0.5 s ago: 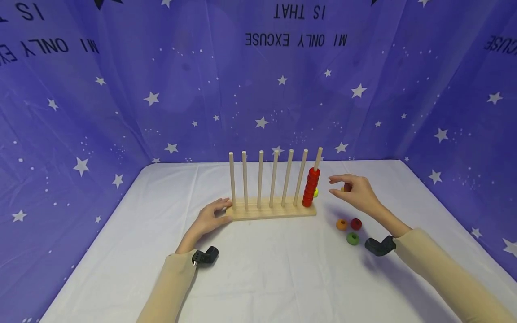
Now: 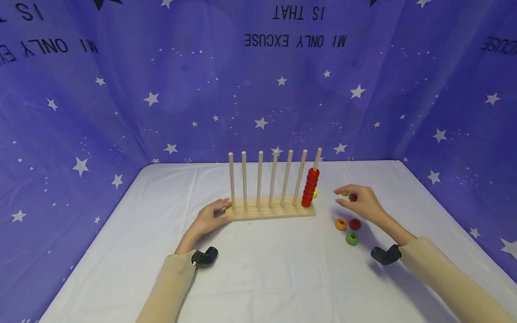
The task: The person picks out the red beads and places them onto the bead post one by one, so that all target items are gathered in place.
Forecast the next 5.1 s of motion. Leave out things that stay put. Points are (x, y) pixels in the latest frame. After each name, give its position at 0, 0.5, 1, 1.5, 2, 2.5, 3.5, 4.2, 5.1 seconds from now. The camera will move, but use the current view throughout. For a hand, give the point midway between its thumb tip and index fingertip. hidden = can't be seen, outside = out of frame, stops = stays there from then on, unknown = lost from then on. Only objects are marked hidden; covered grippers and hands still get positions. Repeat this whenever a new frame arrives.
red wooden bead: (355, 224) (355, 224) (355, 224) (354, 224) (354, 224) (349, 213) (337, 185) (333, 169) (327, 152)
right hand: (336, 198) (347, 208) (354, 217) (354, 224) (354, 224) (349, 215) (337, 186) (334, 170) (327, 153)

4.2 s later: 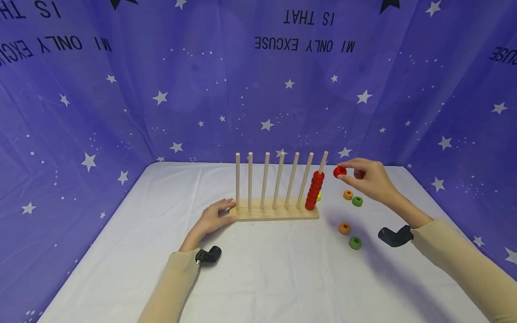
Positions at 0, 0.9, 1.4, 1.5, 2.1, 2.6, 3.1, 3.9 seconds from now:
red wooden bead: (339, 172) (334, 155) (330, 151) (329, 151) (326, 151) (325, 154) (325, 154) (324, 160)
right hand: (339, 173) (334, 156) (330, 151) (329, 151) (324, 152) (323, 154) (323, 155) (321, 162)

